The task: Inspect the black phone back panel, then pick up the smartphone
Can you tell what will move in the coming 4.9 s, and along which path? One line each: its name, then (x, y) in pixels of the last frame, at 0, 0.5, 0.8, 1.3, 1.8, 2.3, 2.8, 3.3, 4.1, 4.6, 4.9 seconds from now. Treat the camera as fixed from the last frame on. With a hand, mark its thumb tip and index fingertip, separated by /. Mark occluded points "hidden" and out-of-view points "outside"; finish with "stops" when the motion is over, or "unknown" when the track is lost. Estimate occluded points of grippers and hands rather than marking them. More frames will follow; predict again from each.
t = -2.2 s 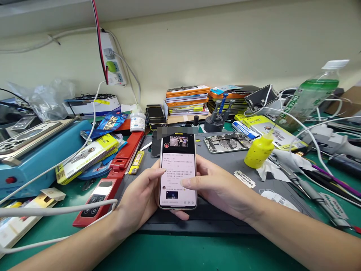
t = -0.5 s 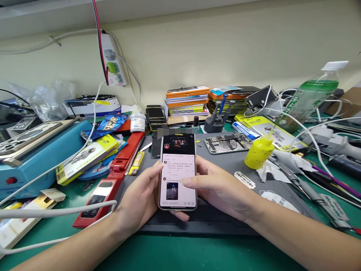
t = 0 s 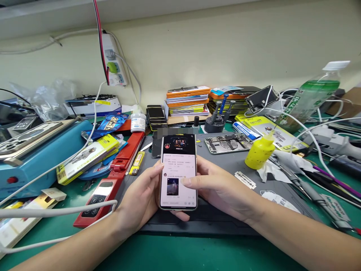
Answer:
left hand: (166, 163)/(183, 157) (167, 163)/(184, 157) (165, 165)/(182, 159) (185, 177)/(186, 163) (168, 164)/(187, 162) (167, 162)/(191, 162) (165, 162)/(191, 163) (166, 161)/(191, 162) (171, 160)/(186, 157) (181, 167)/(184, 158) (181, 171)/(186, 160)
right hand: (183, 182)/(173, 161) (184, 185)/(174, 161) (183, 185)/(173, 162) (186, 188)/(175, 163) (187, 180)/(177, 163) (194, 148)/(180, 165) (195, 148)/(188, 167) stops

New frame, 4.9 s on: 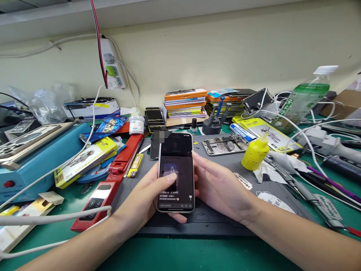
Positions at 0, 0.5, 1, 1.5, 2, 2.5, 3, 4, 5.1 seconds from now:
left hand: (178, 173)/(184, 162) (174, 174)/(181, 159) (165, 163)/(185, 162) (182, 181)/(182, 162) (168, 164)/(181, 160) (173, 175)/(180, 157) (159, 161)/(180, 155) (161, 159)/(185, 156) (160, 160)/(178, 152)
right hand: (191, 151)/(185, 171) (190, 152)/(176, 164) (190, 153)/(174, 165) (190, 152)/(175, 163) (190, 150)/(180, 166) (191, 148)/(178, 160) (189, 150)/(178, 160) (187, 150)/(182, 163) (188, 150)/(176, 162)

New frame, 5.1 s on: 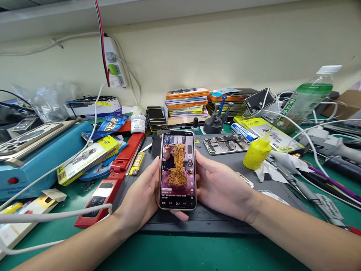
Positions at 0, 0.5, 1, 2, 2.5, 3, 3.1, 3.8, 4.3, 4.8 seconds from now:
left hand: (162, 159)/(181, 151) (163, 159)/(182, 151) (163, 159)/(182, 151) (163, 159)/(184, 152) (162, 158)/(186, 156) (162, 158)/(185, 155) (162, 158)/(185, 156) (161, 159)/(183, 154) stops

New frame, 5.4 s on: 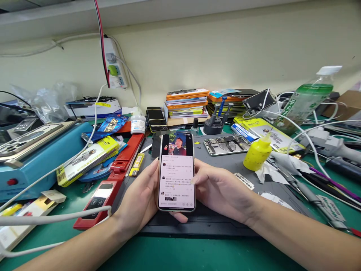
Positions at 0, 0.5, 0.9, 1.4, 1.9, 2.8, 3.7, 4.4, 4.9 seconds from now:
smartphone with lit screen: (177, 172) (177, 172) (178, 172) (179, 173) (178, 173) (179, 173) (183, 177) (182, 176) (180, 174)
right hand: (193, 180)/(174, 162) (190, 189)/(174, 164) (186, 192)/(175, 166) (185, 193)/(174, 166) (183, 182)/(174, 165) (186, 169)/(175, 159) (192, 150)/(179, 164) (198, 145)/(191, 169) (196, 145)/(178, 159)

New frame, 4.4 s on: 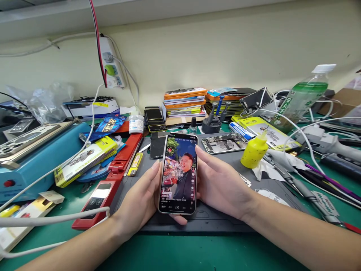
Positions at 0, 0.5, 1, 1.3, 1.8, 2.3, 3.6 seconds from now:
right hand: (195, 143)/(188, 168) (193, 143)/(176, 157) (191, 144)/(184, 161) (190, 145)/(185, 162) (190, 146)/(180, 161) (190, 147)/(177, 162) (190, 148)/(178, 157)

